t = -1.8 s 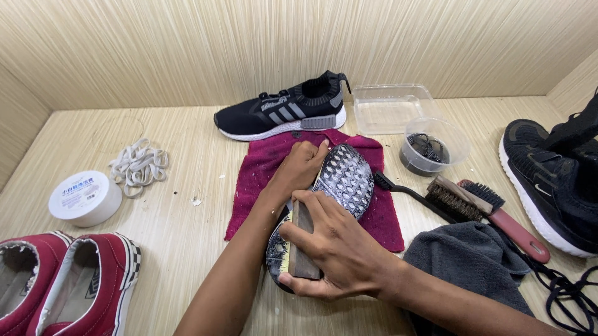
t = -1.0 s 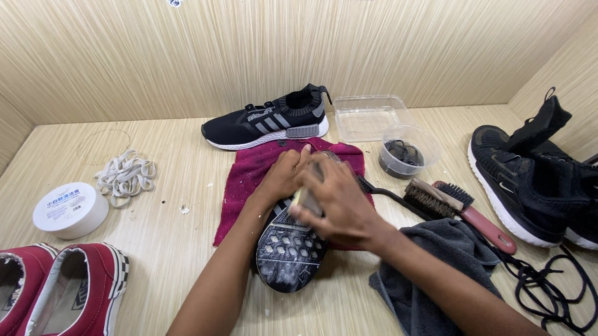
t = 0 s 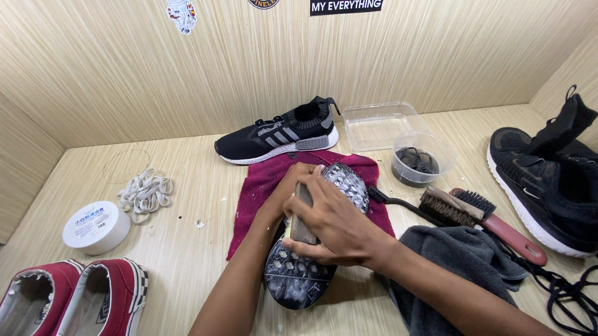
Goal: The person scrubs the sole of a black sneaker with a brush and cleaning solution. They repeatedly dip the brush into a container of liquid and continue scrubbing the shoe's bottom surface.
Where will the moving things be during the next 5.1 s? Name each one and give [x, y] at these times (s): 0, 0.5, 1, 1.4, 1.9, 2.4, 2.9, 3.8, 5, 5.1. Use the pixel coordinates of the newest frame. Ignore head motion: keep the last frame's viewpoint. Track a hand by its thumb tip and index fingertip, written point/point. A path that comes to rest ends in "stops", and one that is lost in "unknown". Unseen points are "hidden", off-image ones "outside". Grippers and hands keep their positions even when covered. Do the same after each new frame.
black sneaker with soapy sole: [314, 237] [314, 235] [313, 228] [310, 234] [306, 235] [311, 227] [313, 229] [316, 222] [313, 231] [310, 233]
wooden scrub brush with pale bristles: [302, 215] [314, 225] [348, 164] [313, 201] [331, 182] [321, 229] [324, 210] [299, 267] [347, 182] [324, 225]
left hand: [329, 173]/[322, 186] [323, 165]/[316, 187] [318, 153]/[333, 167] [310, 141]/[330, 164] [318, 162]/[328, 168] [318, 156]/[317, 176] [322, 155]/[309, 178] [319, 161]/[325, 169] [326, 164]/[325, 181] [325, 162]/[316, 182]
right hand: [278, 245]/[289, 213] [292, 255]/[296, 219] [329, 176]/[341, 161] [293, 233]/[298, 198] [311, 211]/[314, 183] [308, 260]/[300, 227] [310, 232]/[310, 202] [288, 315]/[277, 264] [328, 192]/[338, 176] [303, 255]/[311, 219]

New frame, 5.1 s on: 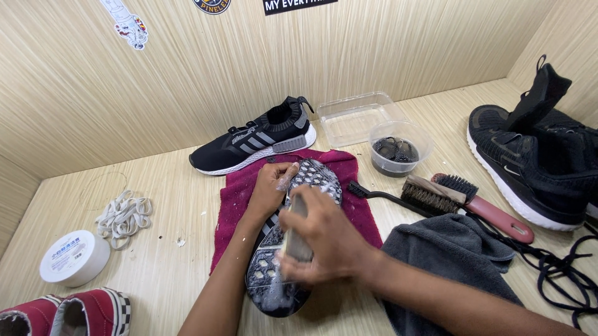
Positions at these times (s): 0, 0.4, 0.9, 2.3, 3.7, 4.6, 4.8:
wooden scrub brush with pale bristles: [297, 230] [310, 200] [305, 217] [300, 226] [303, 216] [327, 201] [310, 221]
left hand: [299, 163]/[292, 185] [301, 165]/[303, 184] [299, 168]/[306, 178] [302, 164]/[294, 186] [299, 164]/[306, 173] [302, 160]/[303, 180] [300, 160]/[302, 181]
right hand: [278, 263]/[284, 225] [287, 224]/[302, 196] [287, 245]/[296, 217] [282, 252]/[289, 227] [287, 241]/[294, 218] [312, 222]/[318, 204] [300, 251]/[298, 224]

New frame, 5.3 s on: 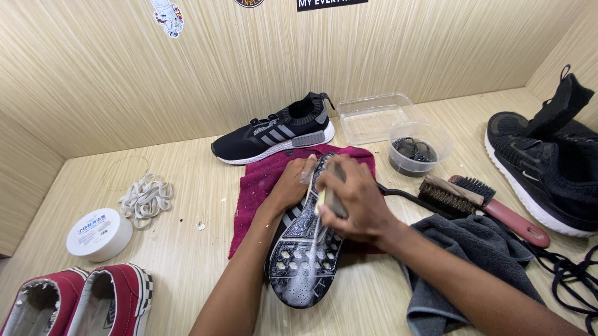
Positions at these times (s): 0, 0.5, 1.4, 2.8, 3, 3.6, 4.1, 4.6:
wooden scrub brush with pale bristles: [334, 190] [350, 167] [306, 225] [320, 195] [337, 179] [354, 192] [355, 186] [328, 188]
left hand: [316, 155]/[315, 185] [325, 166]/[318, 195] [324, 164]/[310, 186] [333, 174]/[324, 194] [332, 164]/[322, 192] [324, 163]/[311, 186] [323, 160]/[316, 187] [320, 158]/[314, 186]
right hand: [319, 211]/[321, 191] [332, 177]/[342, 168] [288, 254]/[293, 224] [298, 215]/[311, 194] [320, 196]/[330, 179] [337, 196]/[346, 190] [330, 187]/[348, 180] [302, 199]/[325, 186]

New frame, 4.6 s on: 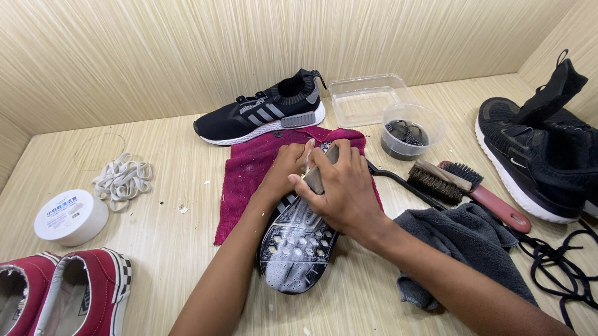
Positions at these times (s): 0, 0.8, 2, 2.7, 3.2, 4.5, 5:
black sneaker with soapy sole: [305, 219] [306, 211] [321, 234] [297, 202] stops
wooden scrub brush with pale bristles: [320, 169] [276, 252] [355, 177] [332, 178] [314, 184] [305, 134] [283, 187]
left hand: [311, 138]/[304, 168] [309, 141]/[301, 168] [327, 153]/[320, 181] [298, 137]/[292, 147] [300, 138]/[297, 149] [297, 147]/[293, 159] [297, 143]/[296, 160]
right hand: [293, 180]/[316, 167] [264, 290]/[255, 243] [333, 186]/[343, 176] [312, 190]/[331, 162] [293, 191]/[310, 164] [288, 126]/[305, 131] [251, 199]/[276, 181]

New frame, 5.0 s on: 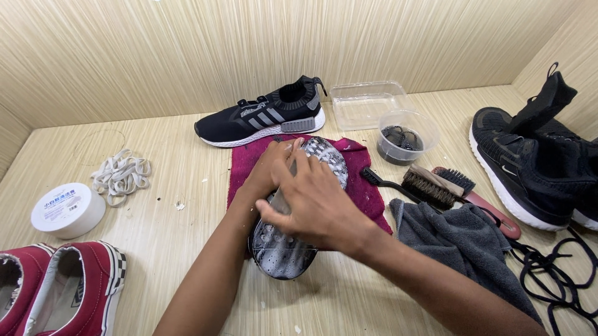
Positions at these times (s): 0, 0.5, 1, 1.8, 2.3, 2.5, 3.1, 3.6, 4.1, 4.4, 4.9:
wooden scrub brush with pale bristles: [285, 189] [291, 188] [293, 203] [326, 158] [326, 163] [290, 221] [305, 186] [295, 193] [303, 177] [307, 174] [318, 164]
right hand: [253, 200]/[278, 183] [265, 203]/[288, 187] [265, 229]/[289, 194] [303, 167]/[326, 161] [299, 172]/[323, 166] [264, 252]/[286, 223] [280, 202]/[301, 195] [269, 210]/[290, 195] [274, 185]/[299, 181] [279, 179]/[307, 168] [292, 173]/[320, 166]

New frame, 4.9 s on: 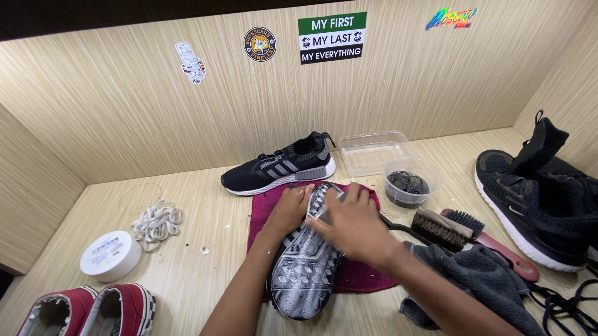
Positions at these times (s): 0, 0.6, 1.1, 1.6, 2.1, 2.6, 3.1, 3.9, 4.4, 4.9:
wooden scrub brush with pale bristles: [330, 210] [305, 252] [313, 248] [306, 244] [318, 239] [312, 241] [320, 244] [329, 205] [328, 212] [321, 230]
right hand: [307, 219]/[332, 212] [279, 273]/[303, 254] [288, 272]/[311, 252] [279, 266]/[299, 239] [291, 265]/[309, 233] [287, 266]/[299, 227] [300, 271]/[308, 235] [303, 224]/[324, 205] [302, 225]/[325, 208] [299, 252]/[316, 229]

